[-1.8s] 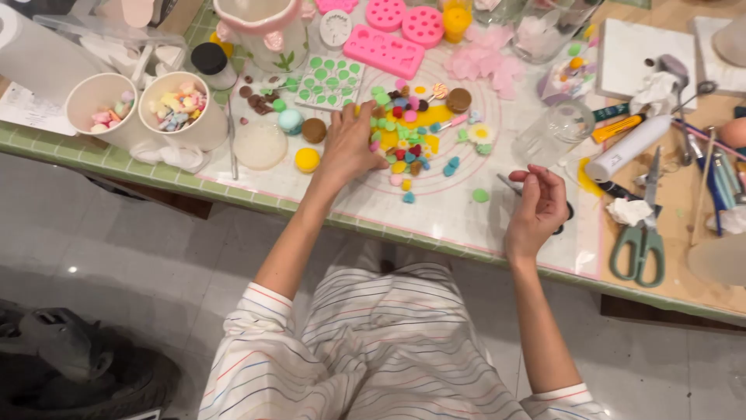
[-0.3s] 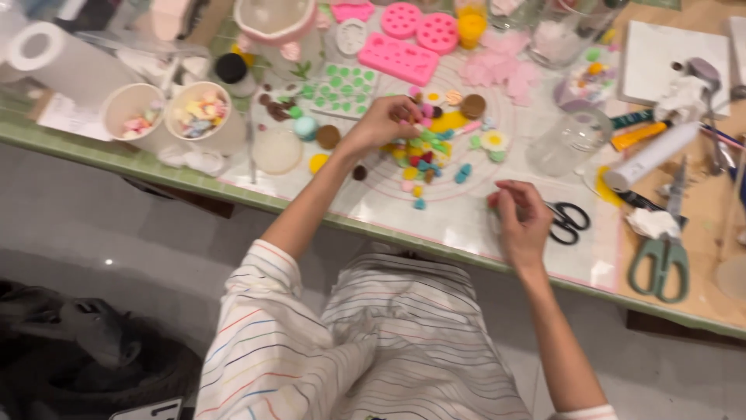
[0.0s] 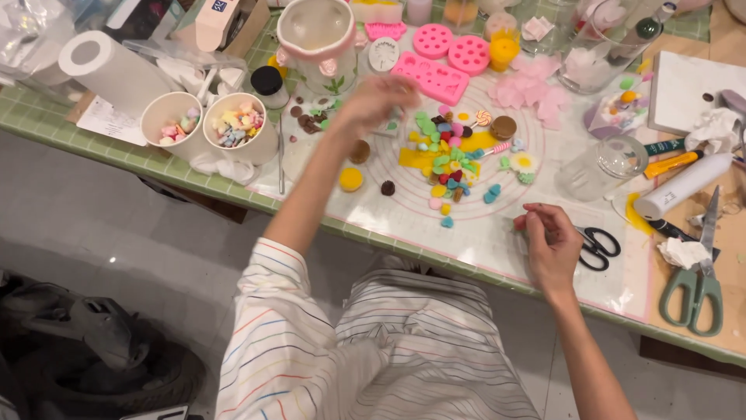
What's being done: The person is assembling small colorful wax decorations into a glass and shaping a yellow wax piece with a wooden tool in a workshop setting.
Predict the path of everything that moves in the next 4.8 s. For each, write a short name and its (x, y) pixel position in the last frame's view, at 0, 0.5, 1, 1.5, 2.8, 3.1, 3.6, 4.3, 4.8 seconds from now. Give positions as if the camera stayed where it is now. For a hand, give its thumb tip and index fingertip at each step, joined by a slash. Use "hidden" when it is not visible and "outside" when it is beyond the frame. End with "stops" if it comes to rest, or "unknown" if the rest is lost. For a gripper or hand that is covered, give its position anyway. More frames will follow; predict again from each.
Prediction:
orange swirl wax lollipop: (483, 118) (483, 118) (483, 118) (473, 125) hidden (481, 161) stops
blue wax piece: (492, 194) (492, 194) (492, 194) (492, 194) (492, 194) (492, 194) (493, 190) (521, 178) (401, 71)
bunch of small colorful wax pieces: (448, 167) (448, 167) (448, 167) (448, 167) (441, 182) (439, 188) stops
left hand: (414, 96)/(417, 87) (349, 24)/(350, 4) (470, 128)/(465, 93) (465, 151)/(474, 118) (452, 206)/(473, 165) (455, 181)/(462, 161) (452, 196)/(466, 180) (432, 96)/(434, 87) (341, 44)/(341, 49)
right hand: (531, 215)/(527, 209) (530, 214)/(526, 208) (527, 209)/(522, 204) (525, 209)/(520, 204) (525, 208)/(521, 204) (521, 204)/(520, 195) (479, 199)/(490, 178) (513, 185)/(525, 172) (404, 79)/(415, 68)

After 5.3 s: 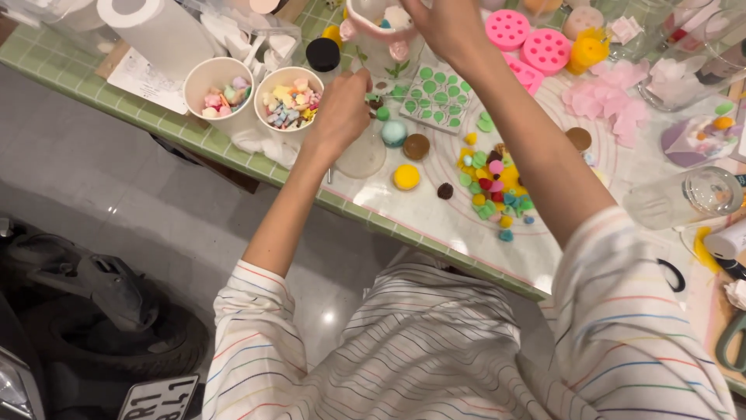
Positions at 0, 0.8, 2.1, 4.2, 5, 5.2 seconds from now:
white tissue: hidden hidden hidden hidden (480, 163) (599, 210)
left hand: (362, 105)/(366, 93) (395, 108)/(391, 58) (425, 107)/(437, 91) (253, 31)/(226, 4) (475, 166)/(482, 143) (587, 213)/(620, 191)

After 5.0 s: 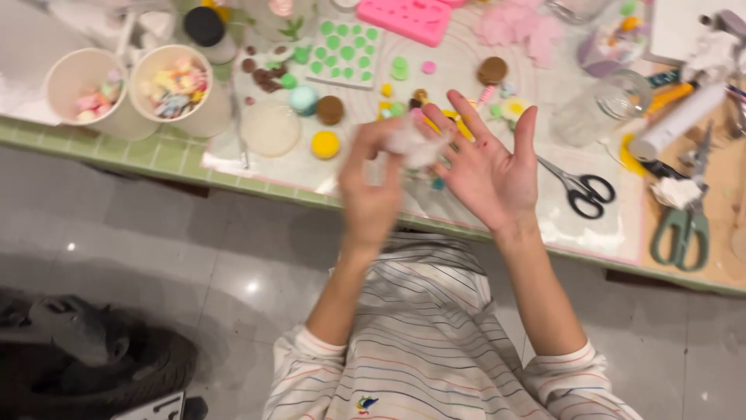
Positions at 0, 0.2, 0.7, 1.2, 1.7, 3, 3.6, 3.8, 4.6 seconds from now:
white tissue: (416, 140) (563, 163) (617, 201) outside outside stops
white cylindrical tool: (678, 120) (678, 120) (678, 120) (678, 120) (692, 111) hidden (729, 147) (735, 146) hidden
left hand: (398, 151)/(398, 127) (518, 176)/(542, 149) (573, 213)/(583, 197) (523, 207)/(539, 196) (476, 170)/(487, 151) (464, 176)/(473, 158) (461, 178)/(468, 161) (460, 179)/(468, 164) (465, 177)/(473, 164)
right hand: (538, 108)/(452, 93) (578, 150)/(511, 121) (591, 204)/(572, 188) outside (629, 127)/(696, 99) outside outside outside (734, 121)/(733, 100)

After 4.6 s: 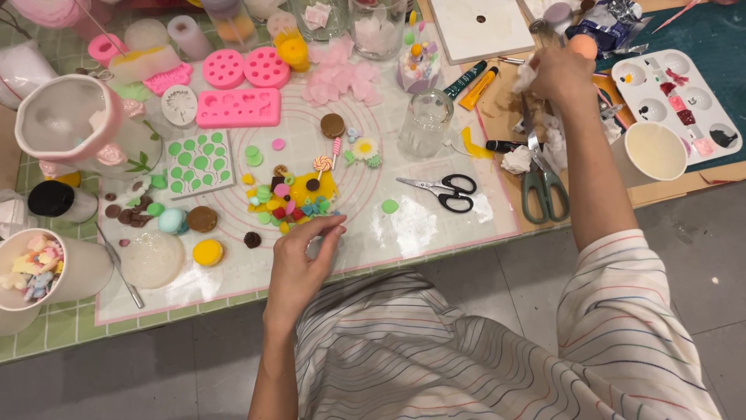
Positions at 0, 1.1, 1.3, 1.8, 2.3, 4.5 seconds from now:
left hand: (336, 232)/(338, 218) (302, 214)/(305, 195) (270, 190)/(270, 168) (269, 230)/(272, 212) (277, 242)/(280, 223) (386, 177)/(387, 156)
right hand: (544, 88)/(535, 72) outside outside outside outside unknown

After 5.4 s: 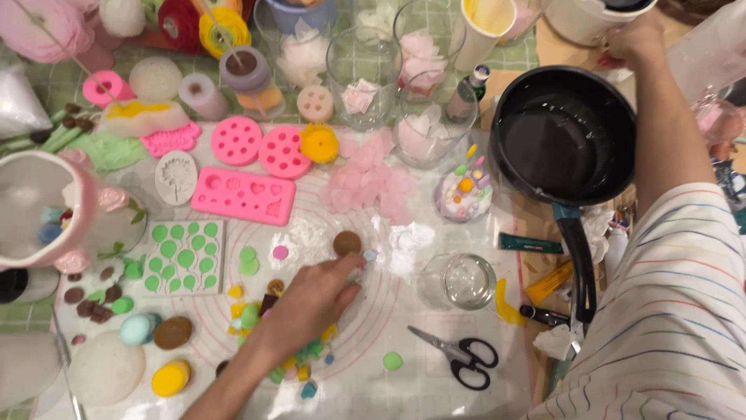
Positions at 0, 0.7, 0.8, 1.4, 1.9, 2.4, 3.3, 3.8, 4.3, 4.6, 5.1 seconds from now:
brown round wax cookie: (347, 244) (347, 244) (347, 244) (347, 244) (347, 244) (347, 244) (338, 263) (314, 252) (309, 280) (309, 285) (321, 271)
orange swirl wax lollipop: (309, 294) (309, 294) (309, 294) (309, 294) (309, 294) (309, 294) (309, 294) (309, 294) (292, 284) (303, 287) (312, 278)
white wax daisy with green leaves: hidden (342, 216) (345, 212) (287, 220) (21, 245) hidden hidden hidden hidden hidden hidden
pink striped wax stick: hidden (363, 214) (367, 212) (315, 211) (176, 219) (17, 228) hidden hidden hidden hidden hidden
left hand: (355, 289)/(358, 266) (359, 225)/(364, 200) (358, 225)/(362, 201) (298, 218)/(300, 189) (62, 209)/(34, 195) (209, 257)/(212, 231) (260, 294)/(264, 252) (265, 280)/(261, 240) (256, 251)/(259, 239) (176, 219)/(179, 201) (240, 308)/(226, 262)
right hand: (612, 33)/(614, 26) (585, 63)/(600, 64) (591, 55)/(613, 55) (587, 92)/(599, 88) (462, 125)/(456, 111) (341, 287)/(308, 244) (341, 269)/(329, 261) (318, 233)/(301, 229) (297, 310)/(282, 272) (300, 311)/(296, 286) (310, 295)/(313, 273)

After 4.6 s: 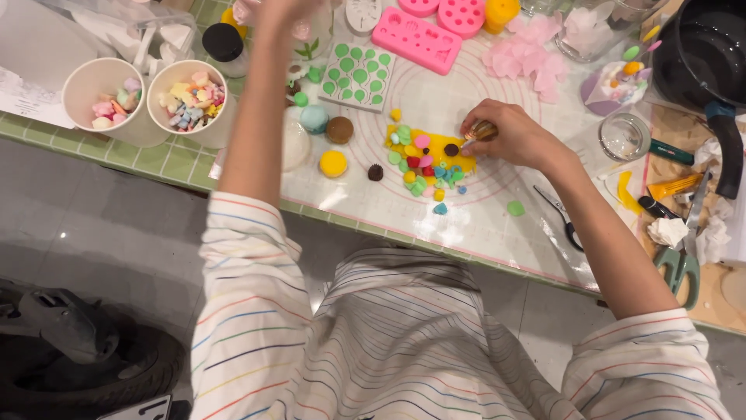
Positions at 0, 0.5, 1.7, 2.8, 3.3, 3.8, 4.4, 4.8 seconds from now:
flat green wax piece: (515, 208) (515, 208) (515, 208) (515, 208) (515, 208) (519, 189) stops
left hand: (396, 38)/(404, 22) (420, 135)/(418, 93) (428, 192)/(425, 150) (424, 177)/(430, 152) (349, 16)/(338, 32) unknown

